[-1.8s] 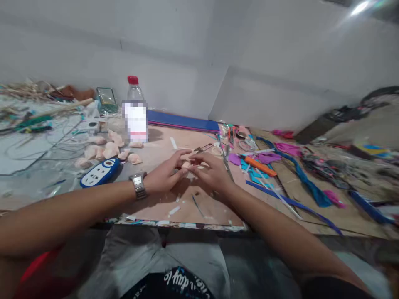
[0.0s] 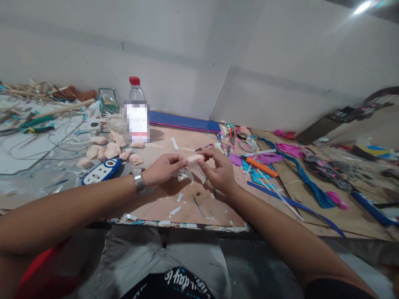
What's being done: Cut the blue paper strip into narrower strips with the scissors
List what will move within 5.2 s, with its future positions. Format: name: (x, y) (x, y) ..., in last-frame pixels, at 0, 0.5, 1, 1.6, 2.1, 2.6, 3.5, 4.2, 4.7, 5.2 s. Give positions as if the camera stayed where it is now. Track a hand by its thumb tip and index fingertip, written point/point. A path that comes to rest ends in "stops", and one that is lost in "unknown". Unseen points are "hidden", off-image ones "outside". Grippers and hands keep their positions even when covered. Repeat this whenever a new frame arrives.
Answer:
peach crepe paper petal: (195, 164) (193, 166) (191, 168) (188, 165) (187, 166) (187, 164) (193, 157) (194, 158) (194, 164) (190, 168)
left hand: (193, 159)/(185, 169) (190, 157)/(182, 164) (195, 168)/(190, 165) (192, 163)/(190, 161) (194, 167)/(191, 164) (191, 162)/(189, 162) (186, 154)/(178, 158) (192, 161)/(186, 166) (192, 167)/(191, 156) (193, 167)/(193, 165)
right hand: (199, 159)/(198, 154) (197, 160)/(196, 156) (190, 168)/(188, 165) (192, 167)/(190, 156) (192, 166)/(190, 159) (193, 167)/(191, 157) (194, 161)/(197, 156) (197, 161)/(203, 159) (192, 164)/(196, 164) (196, 163)/(194, 170)

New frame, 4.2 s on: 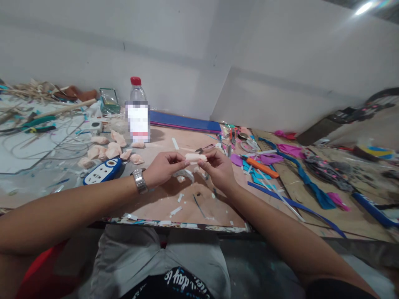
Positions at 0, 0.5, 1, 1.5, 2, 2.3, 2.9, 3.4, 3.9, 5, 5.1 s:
peach crepe paper petal: (195, 159) (195, 164) (191, 168) (187, 166) (188, 165) (189, 165) (188, 167) (188, 167) (188, 172) (192, 160) (192, 160)
left hand: (193, 161)/(187, 167) (193, 167)/(192, 157) (194, 167)/(194, 165) (192, 162)/(188, 162) (193, 163)/(191, 163) (193, 164)/(192, 163) (193, 169)/(192, 164) (191, 165)/(189, 164) (192, 169)/(195, 153) (193, 166)/(185, 171) (193, 166)/(185, 170)
right hand: (198, 161)/(204, 159) (193, 165)/(197, 165) (197, 164)/(195, 170) (191, 169)/(194, 165) (192, 166)/(193, 167) (192, 164)/(195, 168) (191, 165)/(194, 168) (193, 166)/(194, 167) (187, 176)/(182, 164) (194, 165)/(197, 161) (195, 164)/(197, 160)

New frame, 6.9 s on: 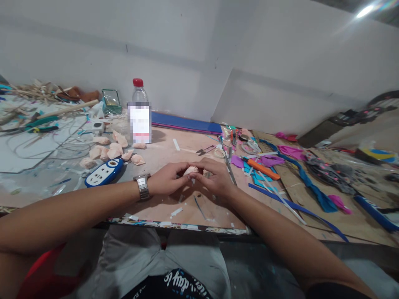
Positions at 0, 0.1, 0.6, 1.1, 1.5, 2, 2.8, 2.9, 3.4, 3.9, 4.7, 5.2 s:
peach crepe paper petal: (191, 171) (191, 169) (188, 171) (187, 171) (188, 172) (183, 174) (184, 177) (185, 178) (186, 174) (189, 167) stops
right hand: (190, 174)/(189, 165) (191, 172)/(190, 163) (192, 171)/(186, 167) (185, 187)/(182, 162) (191, 181)/(183, 167) (183, 190)/(179, 170) (187, 183)/(182, 171) (185, 186)/(181, 172) (186, 177)/(183, 167) (192, 170)/(191, 163) (193, 170)/(191, 161) (194, 169)/(192, 164)

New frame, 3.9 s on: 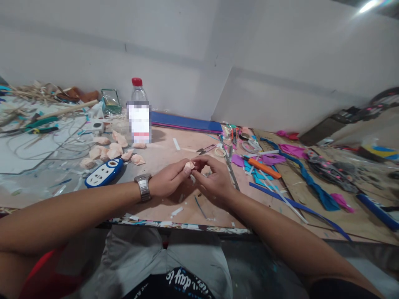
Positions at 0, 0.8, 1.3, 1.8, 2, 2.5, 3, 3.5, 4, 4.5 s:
peach crepe paper petal: (190, 166) (188, 168) (190, 168) (194, 175) (194, 176) (188, 177) (187, 179) (189, 172) (189, 175) (191, 171)
left hand: (192, 168)/(199, 170) (195, 170)/(195, 165) (192, 165)/(195, 162) (194, 169)/(195, 169) (194, 170)/(195, 170) (193, 169)/(194, 157) (192, 170)/(194, 157) (198, 175)/(196, 168) (198, 183)/(197, 182) (199, 186)/(197, 185)
right hand: (192, 170)/(191, 162) (193, 170)/(191, 160) (195, 169)/(192, 164) (199, 169)/(194, 161) (197, 171)/(193, 162) (192, 174)/(183, 165) (191, 176)/(186, 172) (192, 172)/(190, 166) (192, 173)/(189, 164) (197, 166)/(195, 155)

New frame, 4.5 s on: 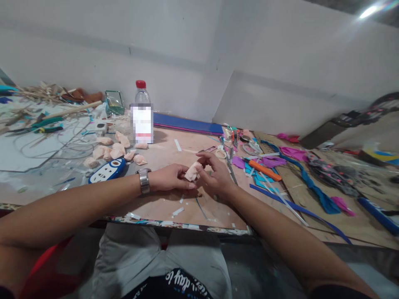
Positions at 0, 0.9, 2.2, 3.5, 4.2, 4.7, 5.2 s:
left hand: (200, 187)/(198, 186) (200, 175)/(196, 182) (198, 182)/(192, 189) (194, 167)/(189, 165) (195, 166)/(193, 167) (196, 169)/(193, 164) (194, 172)/(190, 162)
right hand: (198, 167)/(196, 156) (194, 171)/(194, 156) (196, 173)/(189, 160) (194, 173)/(198, 166) (196, 170)/(195, 168) (194, 174)/(189, 171) (195, 172)/(190, 172)

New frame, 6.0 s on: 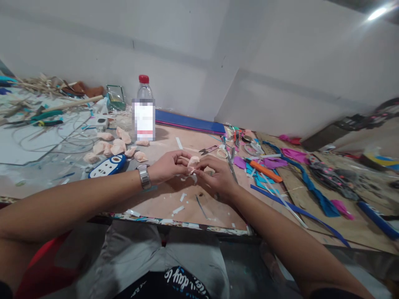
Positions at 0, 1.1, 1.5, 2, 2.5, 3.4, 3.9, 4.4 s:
left hand: (196, 173)/(192, 161) (194, 175)/(194, 165) (198, 174)/(193, 168) (194, 171)/(187, 179) (195, 168)/(187, 176) (192, 169)/(189, 174) (196, 171)/(192, 167) (194, 167)/(191, 166)

